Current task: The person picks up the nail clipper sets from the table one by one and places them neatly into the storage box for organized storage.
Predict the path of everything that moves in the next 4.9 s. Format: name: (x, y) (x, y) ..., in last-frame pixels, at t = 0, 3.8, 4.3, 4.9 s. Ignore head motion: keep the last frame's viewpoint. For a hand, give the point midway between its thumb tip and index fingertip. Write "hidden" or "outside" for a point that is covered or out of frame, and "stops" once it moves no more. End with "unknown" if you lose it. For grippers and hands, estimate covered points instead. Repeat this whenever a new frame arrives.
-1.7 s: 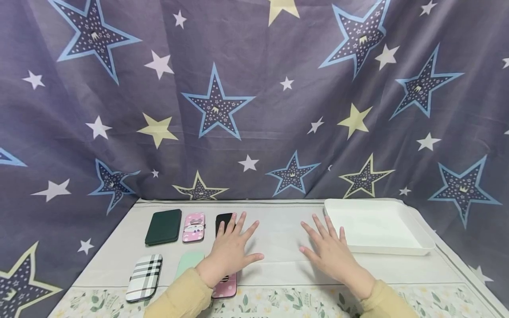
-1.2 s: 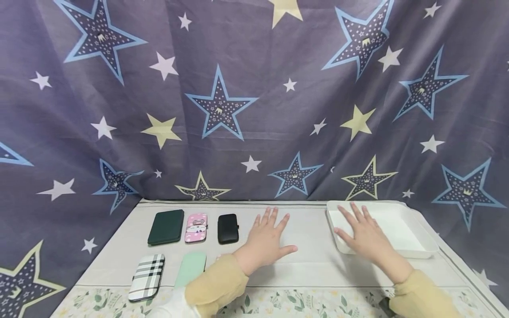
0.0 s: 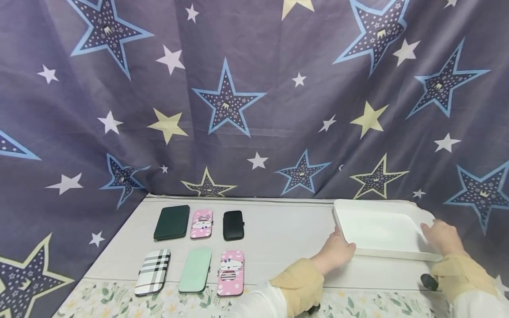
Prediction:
white plastic storage tray: (387, 230) (345, 245) (332, 248) (318, 252)
left hand: (339, 233) (289, 252) (278, 256) (262, 263)
right hand: (422, 222) (382, 239) (370, 239) (354, 242)

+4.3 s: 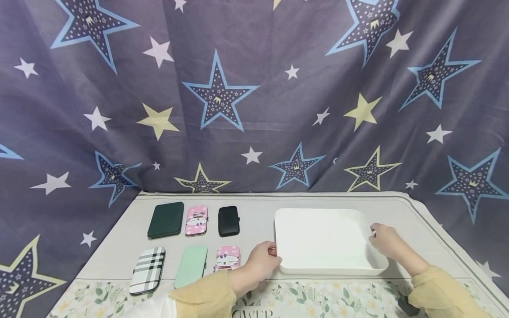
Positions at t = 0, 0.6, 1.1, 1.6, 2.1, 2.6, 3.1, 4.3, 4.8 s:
white plastic storage tray: (327, 241) (313, 246) (305, 251) stops
left hand: (273, 251) (258, 258) (247, 263) (246, 264) (246, 261) (242, 245) (228, 250) stops
right hand: (364, 231) (349, 235) (343, 239) (337, 231) (334, 227) stops

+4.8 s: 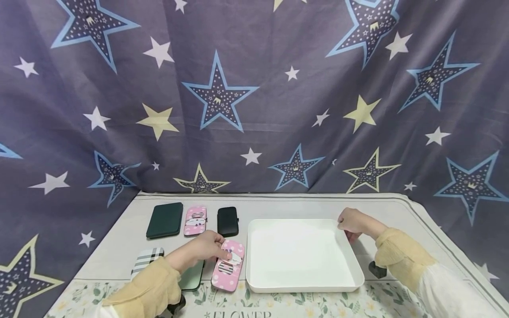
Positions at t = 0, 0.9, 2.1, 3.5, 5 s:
large pink cartoon nail clipper case: (228, 265) (249, 237) (320, 221) (332, 242) (331, 244)
left hand: (224, 252) (243, 222) (310, 212) (317, 231) (312, 237)

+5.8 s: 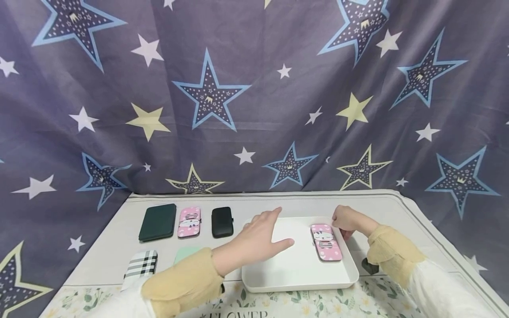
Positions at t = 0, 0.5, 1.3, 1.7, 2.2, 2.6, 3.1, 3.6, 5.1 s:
mint green nail clipper case: (186, 254) (186, 254) (186, 254) (186, 254) (186, 254) (187, 272) (183, 272) (183, 269) (200, 250)
left hand: (280, 221) (250, 219) (200, 235) (193, 247) (190, 256) (187, 258) (186, 256) (181, 251) (196, 234)

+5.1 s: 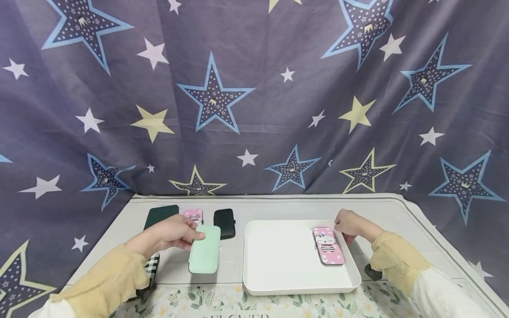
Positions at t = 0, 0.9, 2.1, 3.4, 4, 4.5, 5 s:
mint green nail clipper case: (205, 249) (255, 215) (302, 237) (303, 245) stops
left hand: (198, 235) (244, 203) (290, 226) (288, 235) (285, 235) (287, 235) (295, 225)

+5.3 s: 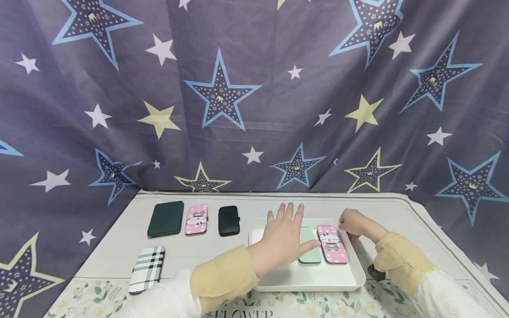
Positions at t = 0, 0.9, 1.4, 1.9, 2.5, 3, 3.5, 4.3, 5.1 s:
left hand: (303, 221) (273, 240) (219, 239) (179, 235) (153, 236) (149, 250) (150, 254) (151, 255) (146, 256)

